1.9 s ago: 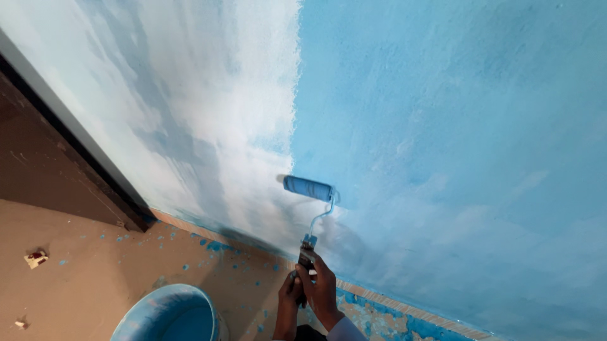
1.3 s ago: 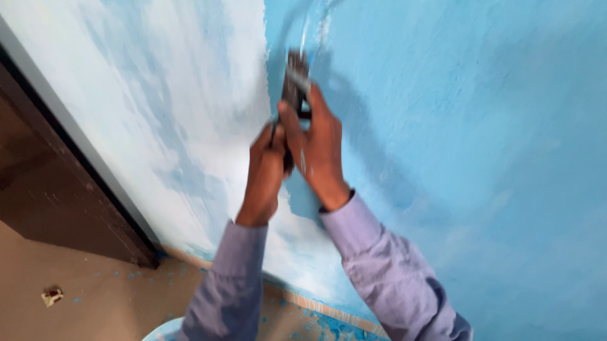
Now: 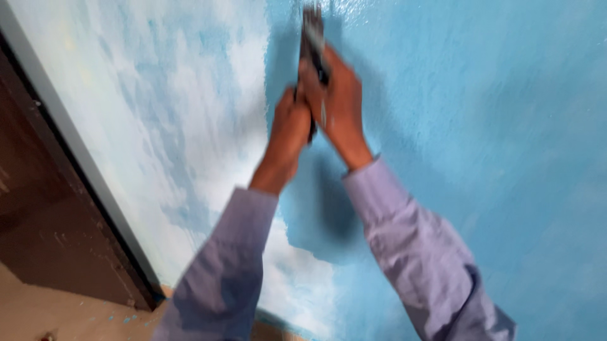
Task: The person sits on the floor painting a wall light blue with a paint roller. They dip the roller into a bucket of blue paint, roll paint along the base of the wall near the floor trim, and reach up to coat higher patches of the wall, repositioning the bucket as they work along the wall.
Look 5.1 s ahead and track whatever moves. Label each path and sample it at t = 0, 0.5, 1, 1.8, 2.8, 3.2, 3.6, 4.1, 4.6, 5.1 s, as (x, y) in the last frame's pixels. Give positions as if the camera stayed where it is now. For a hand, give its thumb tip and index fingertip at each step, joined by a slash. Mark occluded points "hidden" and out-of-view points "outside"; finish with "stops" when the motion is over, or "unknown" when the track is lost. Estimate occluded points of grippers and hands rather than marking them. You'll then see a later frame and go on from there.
small blue paint roller: (312, 14) outside (290, 206) (295, 241) (277, 197) (247, 49) outside (239, 147) (270, 275) (273, 286)
left hand: (302, 88)/(318, 97) (281, 18)/(294, 44) (280, 244)/(294, 246) (290, 282)/(304, 279) (269, 235)/(283, 233) (233, 98)/(249, 111) outside/(227, 27) (229, 186)/(241, 191) (261, 310)/(271, 311) (267, 322)/(278, 326)
right hand: (301, 65)/(309, 40) outside (282, 236)/(286, 217) (291, 274)/(294, 257) (272, 230)/(277, 209) (235, 89)/(243, 59) outside (232, 182)/(235, 157) (260, 304)/(262, 291) (266, 317)/(268, 296)

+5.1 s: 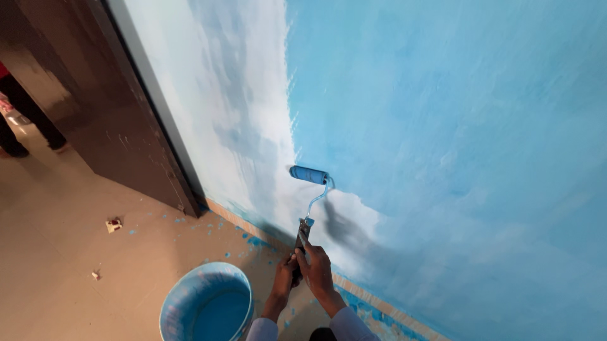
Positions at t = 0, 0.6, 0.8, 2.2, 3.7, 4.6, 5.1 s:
small blue paint roller: (305, 224) (315, 232) (317, 246) (357, 273) (357, 311) (357, 294) (351, 286)
left hand: (295, 253)/(304, 259) (310, 264)/(319, 259) (311, 275)/(317, 275) (343, 303)/(345, 297) (346, 339)/(343, 330) (342, 330)/(342, 329) (333, 321)/(333, 319)
right hand: (295, 250)/(299, 231) (308, 254)/(310, 242) (306, 265)/(314, 257) (350, 288)/(349, 281) (350, 317)/(346, 318) (353, 307)/(346, 310) (344, 299)/(339, 301)

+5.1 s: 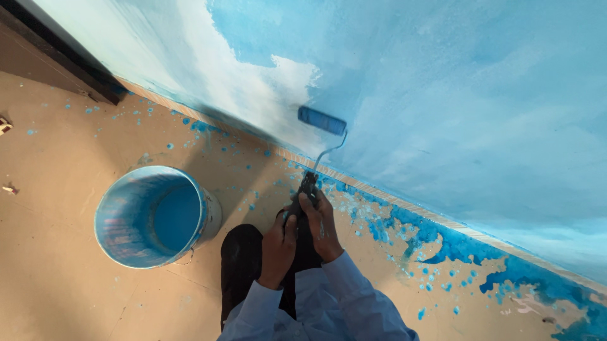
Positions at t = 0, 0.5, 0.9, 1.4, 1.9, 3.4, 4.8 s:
small blue paint roller: (311, 177) (305, 185) (299, 171) (294, 144) (293, 174) (282, 175) (254, 147)
left hand: (292, 217)/(293, 210) (293, 209)/(292, 212) (282, 208)/(284, 205) (272, 191)/(278, 187) (275, 207)/(278, 202) (266, 204)/(268, 206) (233, 188)/(241, 189)
right hand: (303, 195)/(298, 194) (297, 191)/(293, 196) (292, 188)/(289, 187) (284, 169)/(283, 162) (284, 189)/(284, 188) (271, 184)/(271, 185) (243, 165)/(248, 162)

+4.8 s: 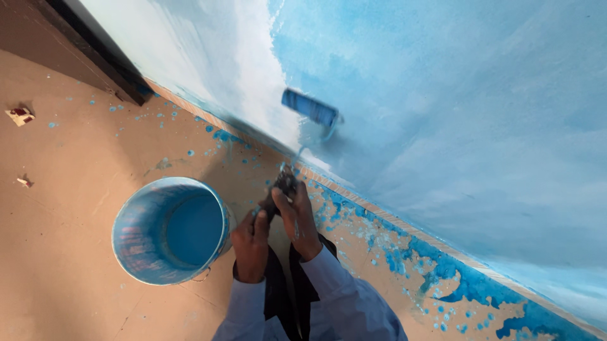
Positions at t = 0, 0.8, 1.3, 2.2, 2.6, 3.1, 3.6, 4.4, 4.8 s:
small blue paint roller: (287, 171) (286, 190) (284, 168) (300, 192) (298, 180) (315, 206) (321, 207) (316, 205) (310, 200)
left hand: (262, 212)/(268, 212) (266, 214)/(265, 215) (264, 210)/(260, 210) (288, 222)/(278, 221) (281, 220)/(272, 221) (309, 229)/(297, 227) (310, 239)/(301, 237) (306, 227)/(295, 228) (297, 221)/(288, 223)
right hand: (277, 191)/(280, 186) (276, 193)/(273, 193) (276, 189)/(274, 188) (291, 202)/(288, 205) (288, 198)/(288, 197) (307, 209)/(301, 214) (315, 218)/(308, 217) (310, 210)/(302, 213) (304, 207)/(295, 212)

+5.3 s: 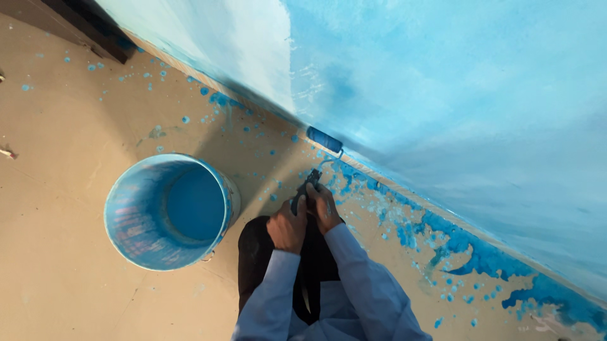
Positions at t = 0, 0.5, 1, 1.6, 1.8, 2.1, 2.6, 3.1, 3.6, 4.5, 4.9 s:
small blue paint roller: (315, 174) (305, 166) (303, 163) (299, 165) (289, 140) (284, 139) (278, 129) (293, 171) (314, 181) (351, 190) (349, 193)
left hand: (301, 198)/(292, 199) (292, 188)/(281, 188) (288, 192)/(278, 189) (279, 193)/(270, 188) (266, 186)/(265, 181) (265, 180)/(265, 179) (262, 175)/(262, 172) (279, 189)/(272, 191) (296, 215)/(290, 214) (334, 230)/(323, 225) (341, 215)/(328, 214)
right hand: (309, 181)/(300, 186) (299, 171)/(290, 176) (299, 176)/(289, 177) (288, 177)/(284, 174) (277, 172)/(281, 153) (271, 163)/(277, 150) (267, 157)/(274, 144) (278, 172)/(275, 173) (304, 193)/(301, 189) (343, 208)/(335, 209) (343, 196)/(334, 202)

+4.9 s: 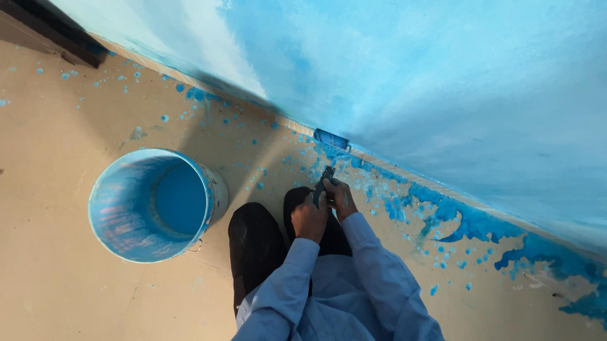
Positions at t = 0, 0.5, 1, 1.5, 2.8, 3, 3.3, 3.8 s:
small blue paint roller: (329, 170) (340, 171) (366, 179) (416, 126) (398, 156) (433, 109) hidden hidden
left hand: (324, 192)/(312, 193) (342, 197)/(329, 196) (357, 222)/(346, 210) (383, 201)/(366, 171) (385, 189)/(373, 176) (412, 164)/(394, 151) outside outside
right hand: (323, 174)/(316, 181) (339, 173)/(328, 179) (365, 196)/(349, 197) (405, 170)/(401, 137) (396, 180)/(402, 157) (433, 150)/(440, 118) unknown

